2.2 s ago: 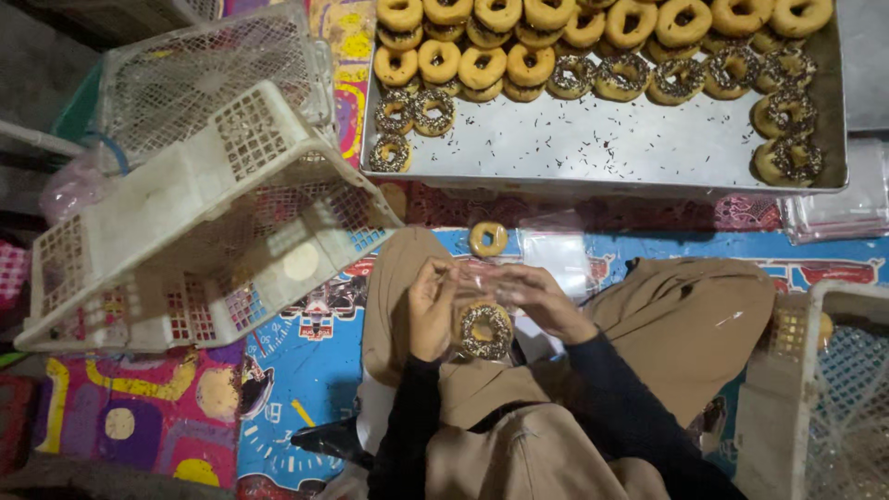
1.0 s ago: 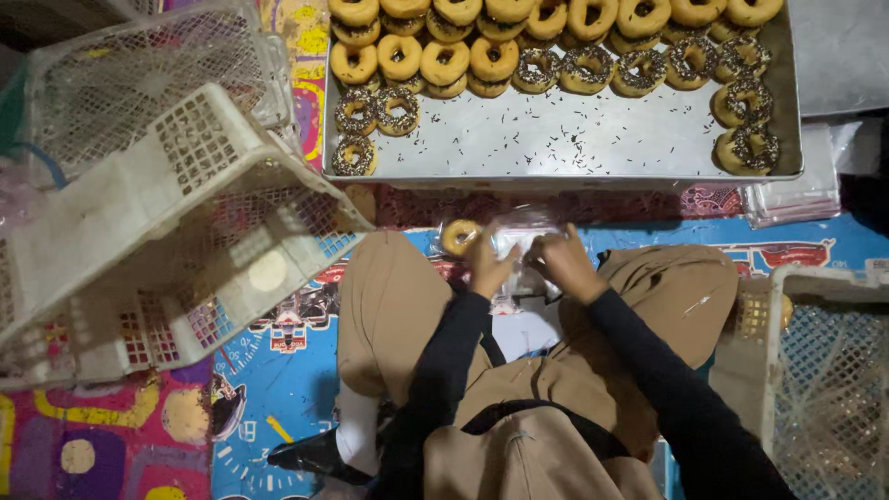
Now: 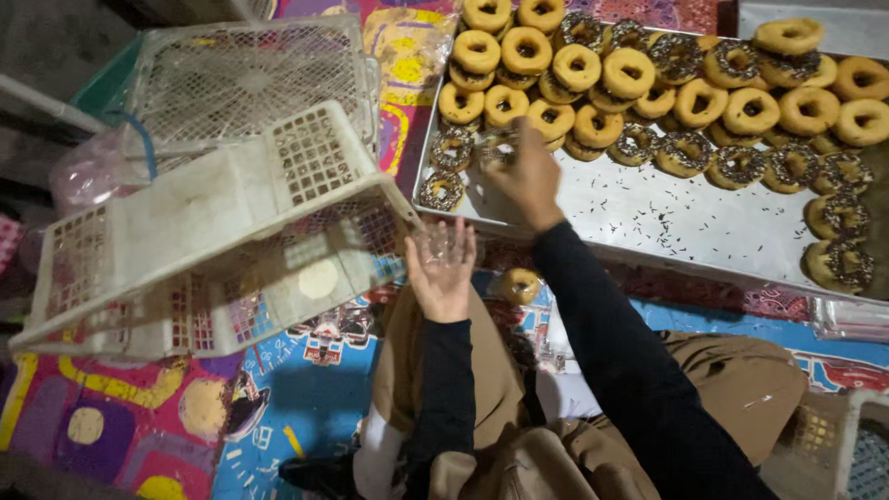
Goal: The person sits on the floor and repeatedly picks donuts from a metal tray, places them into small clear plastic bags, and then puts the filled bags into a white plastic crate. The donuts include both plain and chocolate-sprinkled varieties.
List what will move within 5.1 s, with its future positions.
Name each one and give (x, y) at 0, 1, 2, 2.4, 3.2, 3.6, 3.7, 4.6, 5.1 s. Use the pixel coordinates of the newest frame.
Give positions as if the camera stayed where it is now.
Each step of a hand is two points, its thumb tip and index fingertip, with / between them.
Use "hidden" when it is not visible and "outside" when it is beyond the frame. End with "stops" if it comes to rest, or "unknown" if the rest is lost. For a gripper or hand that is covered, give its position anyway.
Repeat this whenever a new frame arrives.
bagged donut: hidden hidden hidden hidden (507, 289) (845, 438) outside (849, 444) (849, 444)
bagged sprinkled donut: (520, 286) (520, 286) (520, 286) (520, 286) (513, 283) (871, 428) outside (867, 446) (867, 446)
chocolate-sprinkled donut: (499, 153) (624, 425) (522, 395) (465, 300) (513, 276) (887, 417) outside outside outside
small clear plastic bag: (442, 250) (617, 393) (523, 378) (464, 304) (512, 277) (884, 416) outside hidden hidden
small clear plastic bag: hidden hidden hidden hidden hidden hidden hidden (617, 329) (566, 320)
left hand: (406, 242)/(422, 231) (629, 345)/(635, 345) (503, 341)/(502, 340) (442, 319)/(440, 313) (515, 273)/(503, 270) (766, 430)/(770, 372) (781, 429)/(784, 388) (558, 326)/(567, 320) (486, 349)/(488, 339)
right hand: (488, 171)/(517, 130) (655, 385)/(661, 321) (571, 398)/(569, 343) (504, 311)/(500, 316) (516, 292)/(541, 289) (808, 430)/(881, 420) outside outside (577, 323)/(580, 316)

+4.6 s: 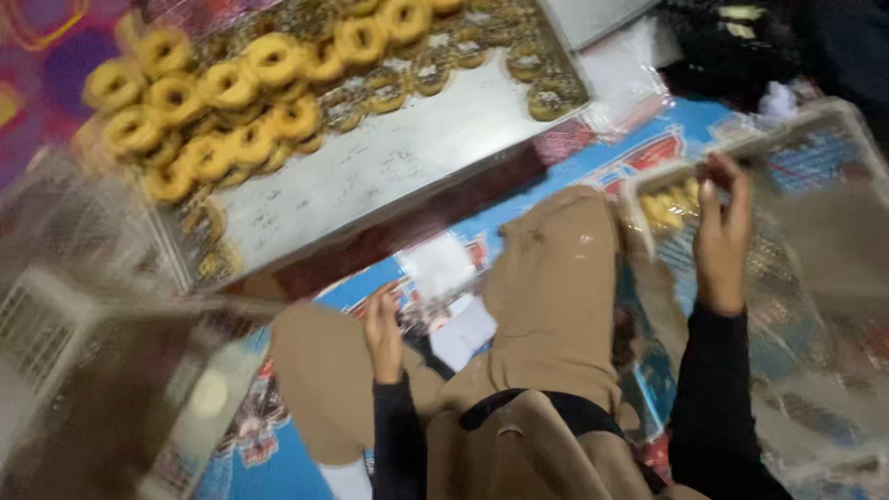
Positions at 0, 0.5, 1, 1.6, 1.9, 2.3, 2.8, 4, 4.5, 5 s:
chocolate-sprinkled donut: (215, 261) (215, 261) (215, 261) (215, 261) (209, 252) (339, 302) (352, 315) (345, 381) (320, 367) (320, 346)
small clear plastic bag: (436, 264) (430, 273) (463, 284) (245, 369) (259, 373) (316, 309) (339, 317) (331, 369) (311, 358) (312, 337)
left hand: (383, 297)/(396, 284) (331, 359)/(333, 348) (460, 282)/(466, 266) (217, 372)/(222, 359) (227, 384)/(233, 361) (277, 314)/(276, 288) (339, 321)/(309, 289) (282, 344)/(282, 337) (274, 342)/(273, 342) (272, 325)/(272, 326)
right hand: (683, 196)/(685, 175) (442, 269)/(440, 262) (476, 288)/(445, 272) (246, 250)/(187, 242) (234, 256)/(159, 239) (338, 328)/(329, 236) (353, 333)/(334, 269) (393, 339)/(370, 299) (332, 321)/(335, 323) (317, 290)/(318, 297)

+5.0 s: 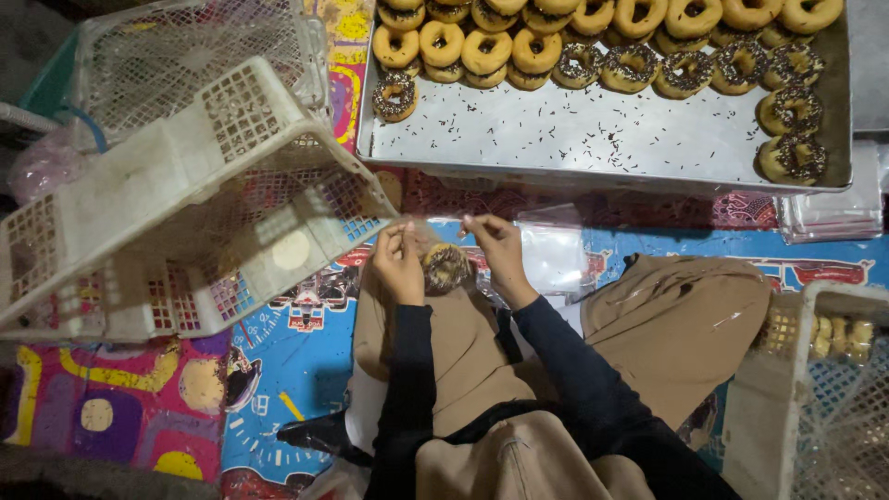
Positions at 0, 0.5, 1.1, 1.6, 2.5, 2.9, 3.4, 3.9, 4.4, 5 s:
chocolate-sprinkled donut: (443, 268) (451, 262) (484, 236) stops
chocolate-sprinkled donut: (393, 97) (393, 97) (393, 97) (393, 97) (520, 251) (549, 246) (592, 262) (467, 255) (449, 268) (455, 281)
small clear plastic bag: (443, 257) (451, 261) (484, 236) stops
small clear plastic bag: (550, 254) (547, 244) (563, 283) (392, 232) (518, 246) (552, 240) (593, 272) (482, 259) (451, 253) (458, 264)
left hand: (408, 226)/(405, 227) (439, 260)/(430, 264) (574, 267)/(576, 269) (359, 216)/(369, 213) (463, 233)/(482, 178) (525, 252)/(502, 201) (604, 314)/(593, 305) (476, 283)/(475, 272) (427, 222)/(426, 224) (429, 229)/(431, 235)
right hand: (469, 218)/(463, 224) (525, 260)/(523, 259) (579, 285)/(563, 267) (424, 170)/(431, 154) (520, 271)/(581, 183) (566, 270)/(611, 204) (626, 310)/(629, 284) (644, 252)/(645, 222) (498, 227)/(500, 238) (491, 252)/(484, 245)

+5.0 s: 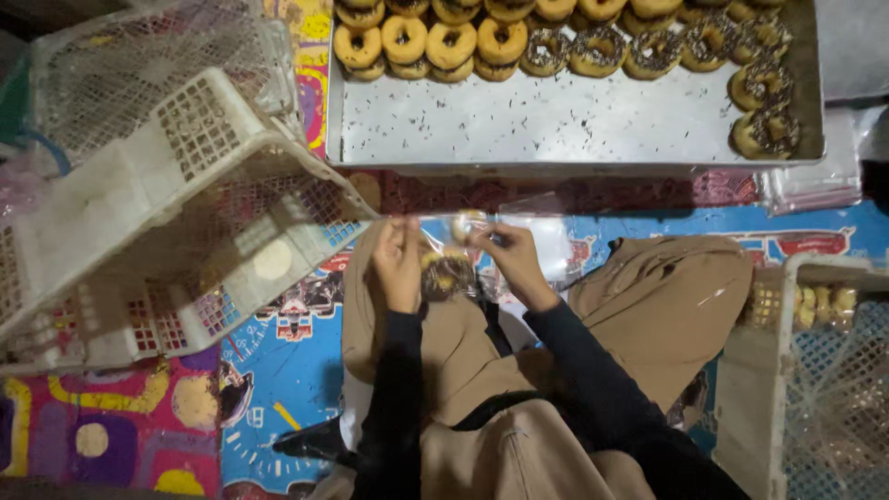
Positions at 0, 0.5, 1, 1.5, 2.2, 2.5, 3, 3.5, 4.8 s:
chocolate-sprinkled donut: (444, 275) (473, 236) (469, 227) (466, 227) (466, 227) (466, 227) (466, 227) (466, 227) hidden
chocolate-sprinkled donut: (765, 135) (765, 135) (765, 135) (765, 135) (641, 186) (521, 231) (547, 297) (573, 301) (470, 227)
small clear plastic bag: (446, 258) (473, 244) (469, 228) (466, 228) (466, 228) (466, 228) (466, 228) (466, 228) hidden
small clear plastic bag: hidden (546, 244) (532, 237) (599, 238) (497, 216) (523, 236) (537, 282) (574, 310) (469, 235)
left hand: (412, 224)/(414, 230) (453, 240)/(443, 244) (514, 232)/(502, 210) (560, 221)/(550, 202) (458, 204)/(477, 194) (487, 242)/(487, 183) (516, 246)/(528, 227) (552, 345)/(557, 327) (449, 240)/(433, 240)
right hand: (474, 243)/(468, 237) (505, 245)/(508, 241) (542, 249)/(537, 244) (591, 278)/(604, 220) (644, 205)/(730, 131) (526, 269)/(588, 189) (552, 295)/(543, 238) (571, 340)/(573, 319) (483, 243)/(492, 255)

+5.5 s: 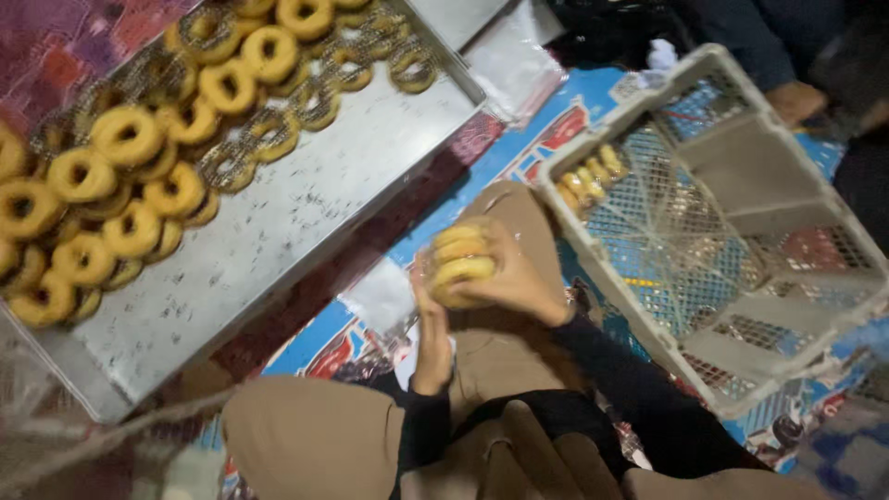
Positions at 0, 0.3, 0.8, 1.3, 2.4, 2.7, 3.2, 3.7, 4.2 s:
chocolate-sprinkled donut: (463, 285) (667, 140) (638, 148) (629, 165) stops
chocolate-sprinkled donut: (461, 260) (682, 127) (661, 142) (642, 155) stops
chocolate-sprinkled donut: (461, 236) (697, 115) (674, 132) (654, 147) stops
chocolate-sprinkled donut: (413, 68) (413, 68) (413, 68) (413, 68) (413, 68) (413, 68) (394, 89) (347, 363) (327, 381)
small clear plastic bag: (463, 285) (667, 140) hidden hidden hidden hidden hidden hidden hidden
small clear plastic bag: (461, 260) (679, 128) hidden hidden hidden hidden hidden hidden hidden
small clear plastic bag: (461, 236) (697, 115) hidden hidden hidden hidden hidden hidden hidden
small clear plastic bag: (378, 294) (378, 294) (378, 294) (388, 298) (412, 278) (352, 332) (328, 331) (342, 353) (330, 352)
left hand: (424, 302)/(406, 269) (446, 282)/(453, 250) (349, 329)/(362, 319) (305, 411)/(313, 394) (434, 318)/(407, 299) (300, 331)/(315, 321) (274, 346)/(290, 323) (275, 376)/(283, 334) (331, 382)/(274, 355)
right hand: (462, 284)/(471, 226) (657, 138)/(695, 104) (644, 126)/(678, 103) (394, 291)/(386, 282) (410, 325)/(382, 287) (395, 210)/(389, 187) (398, 114)/(404, 47) (354, 395)/(346, 329) (343, 386)/(329, 332)

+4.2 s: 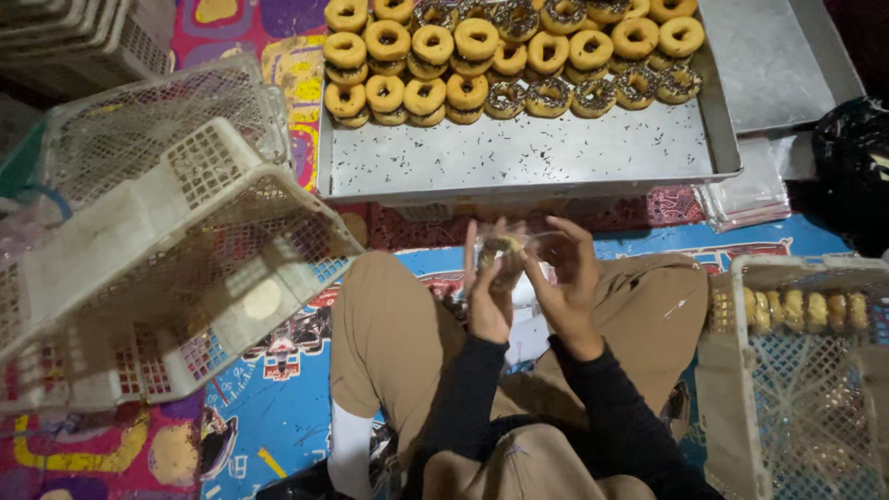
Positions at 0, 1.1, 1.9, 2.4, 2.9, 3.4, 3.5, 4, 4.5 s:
chocolate-sprinkled donut: (500, 256) (457, 266) (436, 313) (454, 260) stops
chocolate-sprinkled donut: (475, 39) (475, 39) (475, 39) (475, 39) (475, 39) (475, 39) (475, 39) (467, 40) (474, 256)
small clear plastic bag: (501, 247) (464, 262) (439, 312) (454, 259) stops
small clear plastic bag: hidden hidden (506, 260) (498, 268) (546, 275) (514, 264) (476, 271) (404, 273) (464, 253)
left hand: (490, 265)/(460, 225) (460, 274)/(457, 262) (418, 311)/(411, 314) (459, 269)/(441, 244) (550, 287)/(555, 280) (479, 251)/(486, 234) (447, 243)/(448, 233) (376, 262)/(391, 253) (417, 248)/(437, 220)
right hand: (522, 259)/(553, 211) (568, 257)/(561, 226) (482, 321)/(480, 326) (509, 259)/(508, 251) (543, 300)/(534, 272) (517, 303)/(508, 280) (487, 269)/(482, 261) (465, 61)/(477, 26) (477, 276)/(529, 207)

